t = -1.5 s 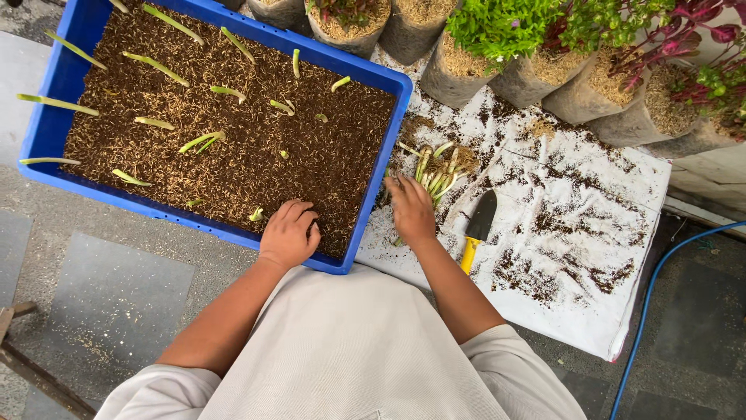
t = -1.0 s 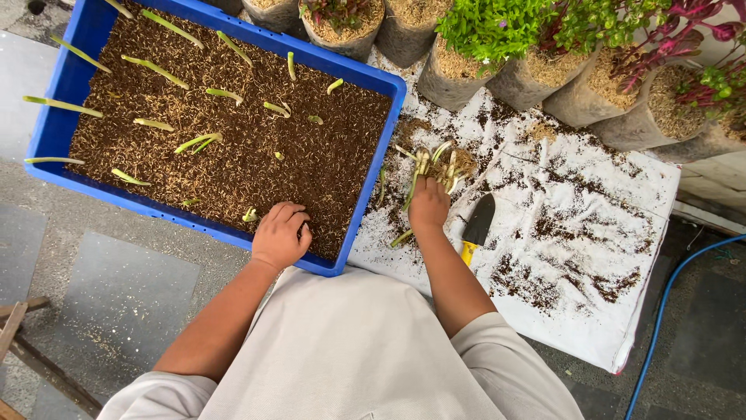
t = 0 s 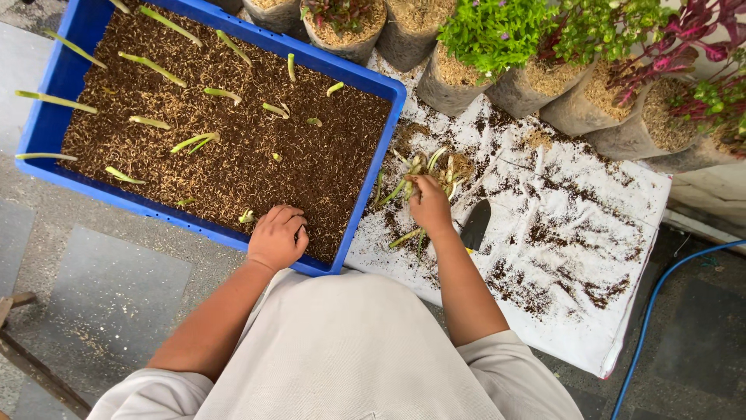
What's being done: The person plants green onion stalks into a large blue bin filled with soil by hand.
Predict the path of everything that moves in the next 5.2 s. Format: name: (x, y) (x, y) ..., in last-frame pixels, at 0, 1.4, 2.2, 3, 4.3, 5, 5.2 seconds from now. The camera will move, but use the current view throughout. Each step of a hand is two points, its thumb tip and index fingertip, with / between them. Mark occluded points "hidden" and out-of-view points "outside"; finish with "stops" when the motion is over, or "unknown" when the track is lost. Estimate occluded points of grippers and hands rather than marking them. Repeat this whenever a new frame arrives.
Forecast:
pale green onion stalk: (413, 178) (336, 157) (336, 167) (332, 174) stops
left hand: (303, 227)/(304, 224) (321, 217)/(316, 185) (329, 217)/(324, 188) (328, 211)/(323, 189) stops
right hand: (417, 193)/(409, 180) (328, 157)/(321, 150) (325, 168)/(323, 161) (323, 174)/(318, 167) (322, 175)/(321, 173) stops

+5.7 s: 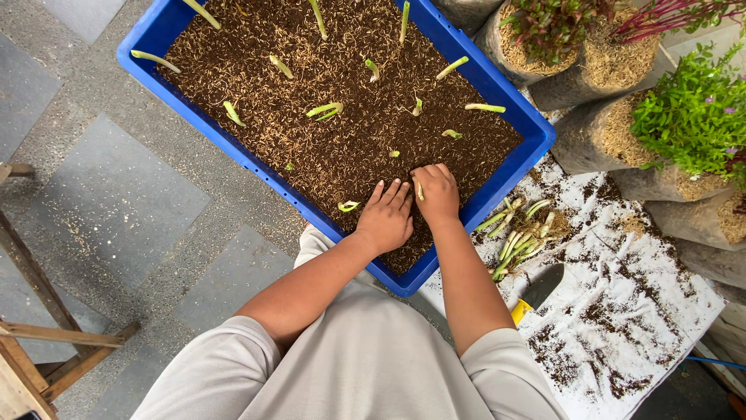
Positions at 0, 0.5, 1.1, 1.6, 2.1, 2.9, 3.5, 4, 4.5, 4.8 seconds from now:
left hand: (412, 219)/(412, 197) (411, 220)/(411, 196) (420, 224)/(413, 189) (429, 220)/(414, 187) (426, 213)/(418, 177) (410, 222)/(404, 187) (416, 217)/(406, 179) (419, 212)/(408, 172) (420, 211)/(407, 172) (412, 220)/(407, 184)
right hand: (416, 180)/(415, 177) (413, 179)/(416, 168) (431, 180)/(429, 169) (424, 184)/(424, 172) (429, 209)/(445, 168) (430, 214)/(422, 175) (438, 191)/(418, 161) (436, 203)/(418, 167) (446, 192)/(430, 159) (440, 197)/(425, 165)

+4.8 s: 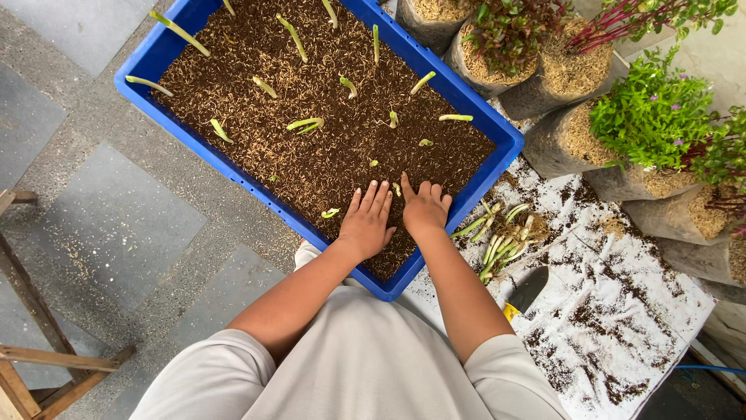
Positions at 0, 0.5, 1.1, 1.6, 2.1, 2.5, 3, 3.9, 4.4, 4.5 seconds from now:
left hand: (396, 228)/(389, 194) (407, 235)/(394, 198) (405, 213)/(389, 177) (396, 225)/(388, 188) (394, 233)/(387, 196) (399, 231)/(392, 192) (396, 230)/(392, 189) (395, 227)/(387, 192) (384, 240)/(374, 208) (385, 240)/(374, 206)
right hand: (421, 205)/(406, 175) (422, 192)/(395, 170) (422, 198)/(403, 171) (411, 221)/(403, 190) (413, 218)/(410, 178) (418, 213)/(402, 179) (414, 214)/(412, 181) (418, 211)/(403, 181) (399, 237)/(382, 207) (394, 236)/(381, 203)

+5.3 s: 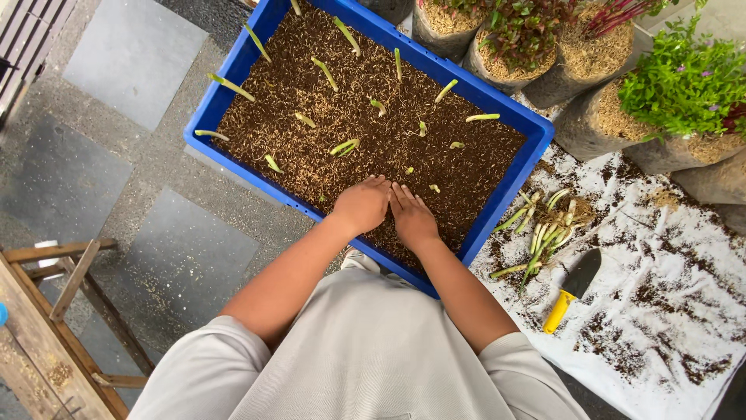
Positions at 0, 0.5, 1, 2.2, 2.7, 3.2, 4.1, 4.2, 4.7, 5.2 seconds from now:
left hand: (386, 199)/(386, 185) (376, 199)/(391, 178) (377, 192)/(394, 173) (381, 182)/(402, 164) (379, 188)/(398, 169) (388, 198)/(393, 182) (374, 194)/(392, 179) (376, 195)/(393, 179) (377, 193)/(397, 182) (380, 189)/(392, 179)
right hand: (403, 216)/(391, 194) (409, 218)/(396, 188) (400, 211)/(396, 182) (403, 215)/(409, 179) (398, 218)/(399, 195) (399, 225)/(412, 203) (407, 178)/(410, 170) (410, 176)/(411, 168) (406, 173)/(409, 168) (403, 174)/(405, 164)

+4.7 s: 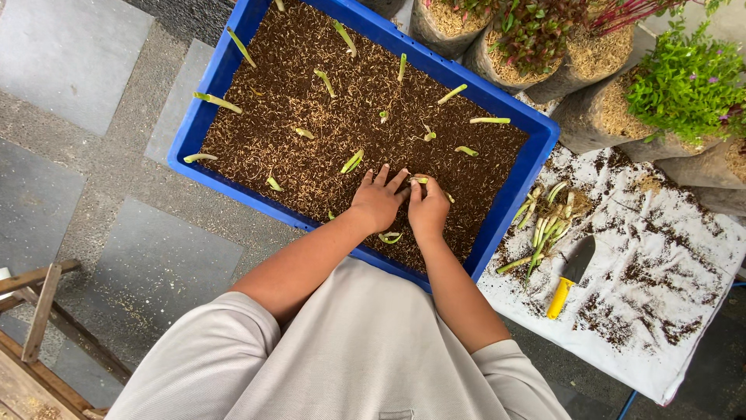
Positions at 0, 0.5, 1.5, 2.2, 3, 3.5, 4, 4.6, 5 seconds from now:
short green onion stalk: (420, 180) (413, 179) (413, 177) (411, 175) (409, 183) (406, 178) stops
left hand: (389, 206)/(407, 191) (388, 197)/(398, 185) (383, 204)/(391, 180) (382, 201)/(393, 180) (382, 204)/(392, 182) (383, 200)/(392, 182) (382, 203)/(392, 182) (381, 203)/(391, 183) (382, 208)/(394, 192)
right hand: (416, 180)/(418, 175) (411, 181)/(412, 171) (408, 178)/(412, 172) (406, 178)/(410, 170) (404, 186)/(407, 176) (403, 182)/(405, 175) (406, 178)/(408, 171) (400, 183)/(402, 175) (401, 182)/(403, 174)

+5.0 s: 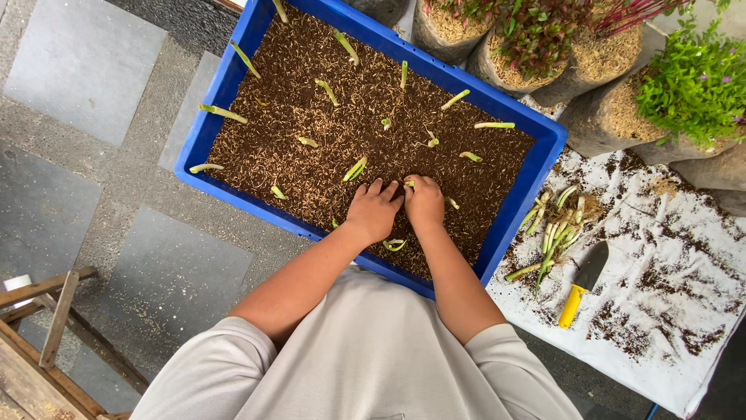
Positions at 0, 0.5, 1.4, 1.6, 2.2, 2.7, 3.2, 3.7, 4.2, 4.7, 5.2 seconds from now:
left hand: (386, 214)/(399, 198) (383, 214)/(399, 203) (401, 212)/(403, 195) (395, 212)/(398, 190) (413, 191)/(414, 167) (404, 190)/(408, 171) (394, 196)/(399, 175) (387, 211)/(395, 185) (387, 201)/(400, 177) (391, 188)/(409, 166) (386, 202)/(399, 178)
right hand: (406, 188)/(408, 180) (407, 189)/(407, 181) (426, 219)/(415, 195) (420, 225)/(409, 195) (411, 222)/(406, 198) (419, 209)/(422, 169) (420, 230)/(414, 191) (418, 227)/(403, 187) (416, 223)/(405, 189) (424, 221)/(415, 188) (422, 212)/(420, 172)

